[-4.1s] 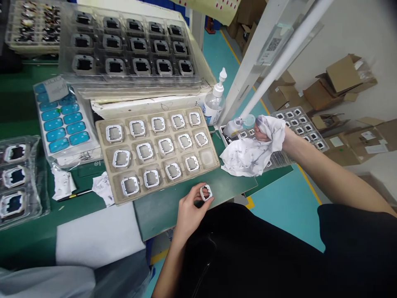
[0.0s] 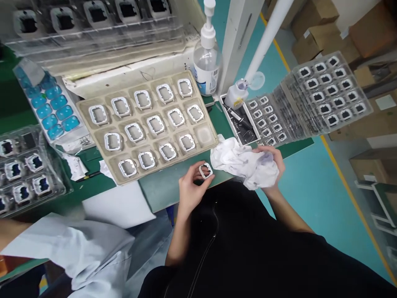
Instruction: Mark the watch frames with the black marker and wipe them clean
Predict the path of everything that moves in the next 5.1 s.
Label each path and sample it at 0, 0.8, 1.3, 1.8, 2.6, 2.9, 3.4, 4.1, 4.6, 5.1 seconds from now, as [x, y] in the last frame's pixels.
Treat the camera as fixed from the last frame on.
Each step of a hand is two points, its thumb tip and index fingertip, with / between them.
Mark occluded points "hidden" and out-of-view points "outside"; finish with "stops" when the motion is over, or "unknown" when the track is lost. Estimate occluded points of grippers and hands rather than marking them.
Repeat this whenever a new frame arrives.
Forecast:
stained white wiping cloth: [246, 163] [248, 158] [257, 133] [240, 126] [238, 125] [243, 120] [240, 124] [241, 138] [240, 138] [244, 132]
right hand: [256, 158]/[257, 149] [257, 148]/[256, 135] [281, 93]/[283, 94] [243, 103]/[245, 97] [245, 105]/[248, 102] [249, 85]/[258, 89] [252, 81]/[247, 76] [254, 105]/[249, 76] [252, 105]/[241, 86] [260, 93]/[253, 96]

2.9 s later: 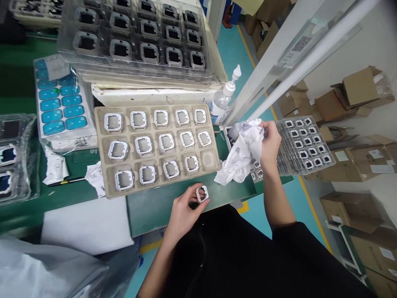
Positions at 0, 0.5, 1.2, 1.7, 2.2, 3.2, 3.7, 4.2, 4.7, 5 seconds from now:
stained white wiping cloth: [242, 153] [238, 155] [238, 167] [236, 167] [242, 164] [237, 166] stops
right hand: [250, 128]/[256, 132] [252, 124]/[248, 120] [251, 142]/[250, 120] [250, 142]/[243, 125] [258, 136]/[252, 136] [246, 127]/[250, 122] [246, 129]/[249, 120] stops

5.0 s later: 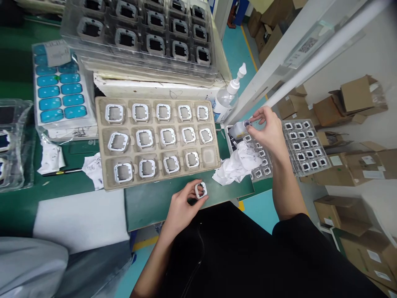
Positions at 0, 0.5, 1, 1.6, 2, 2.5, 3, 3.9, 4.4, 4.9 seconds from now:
stained white wiping cloth: [237, 164] [237, 164] [237, 164] [237, 164] [237, 164] [236, 164] [240, 166] [242, 152] [240, 151] [244, 151]
right hand: [247, 128]/[251, 118] [247, 127]/[252, 118] [246, 127]/[252, 118] [248, 128]/[254, 118] [252, 154]/[244, 140] [249, 159]/[248, 156] [247, 179]/[250, 178] [255, 127]/[250, 130] [244, 137]/[243, 135] [260, 136]/[254, 125]

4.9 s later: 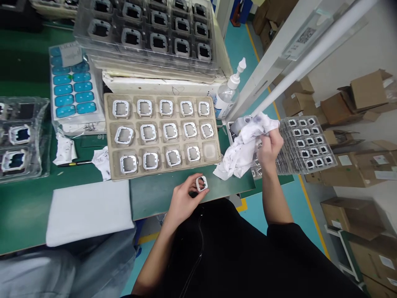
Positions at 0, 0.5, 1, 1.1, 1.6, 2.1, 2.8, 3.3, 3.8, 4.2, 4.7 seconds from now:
stained white wiping cloth: [244, 147] [249, 144] [239, 147] [239, 147] [237, 147] [237, 147] [238, 146] [239, 144] [236, 145] stops
right hand: [261, 132]/[254, 121] [266, 120]/[276, 111] [249, 118]/[249, 114] [247, 119]/[247, 115] [245, 117]/[247, 115] [244, 119]/[246, 117] [245, 118]/[247, 118] [246, 118]/[248, 115] [246, 118]/[246, 116] [243, 119]/[246, 117] [255, 118]/[253, 114]

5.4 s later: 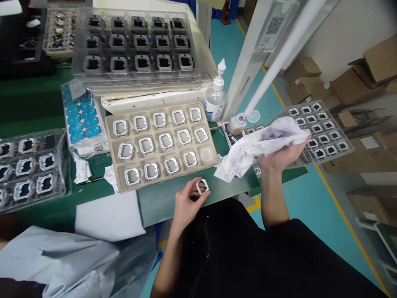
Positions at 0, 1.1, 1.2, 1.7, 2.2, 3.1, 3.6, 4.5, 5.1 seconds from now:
silver watch frame: [202, 186] [203, 187] [203, 187] [202, 187] [201, 187] [199, 185] [195, 181] stops
stained white wiping cloth: [261, 145] [253, 145] [254, 146] [249, 164] [251, 169] [241, 167] [232, 165] [254, 178] [256, 177]
left hand: [209, 190]/[203, 179] [209, 190]/[203, 178] [209, 191]/[203, 179] [209, 191]/[202, 179] [209, 192]/[201, 179] [208, 190]/[198, 177] [205, 184]/[190, 173] [205, 185]/[191, 173] [206, 187]/[193, 175]
right hand: [297, 133]/[291, 122] [273, 127]/[277, 120] [276, 130]/[274, 121] [262, 179]/[273, 158] [277, 176]/[277, 173] [237, 182]/[233, 182] [230, 180]/[229, 185] [278, 192]/[281, 193] [279, 184]/[274, 171]

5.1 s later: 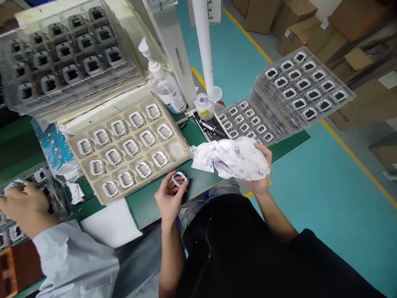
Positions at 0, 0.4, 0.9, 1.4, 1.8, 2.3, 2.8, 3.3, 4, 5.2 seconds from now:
stained white wiping cloth: [234, 158] [234, 155] [240, 153] [229, 142] [219, 132] [211, 136] [212, 134] [214, 133] [213, 133] [207, 152]
left hand: [188, 180]/[177, 171] [189, 179]/[181, 169] [190, 180]/[182, 169] [190, 181]/[182, 170] [190, 182]/[184, 171] [190, 182]/[184, 170] [191, 182]/[185, 171] [191, 183]/[185, 170] [190, 182]/[185, 170] [190, 183]/[181, 170]
right hand: [257, 161]/[254, 148] [249, 148]/[252, 137] [257, 136]/[258, 135] unknown

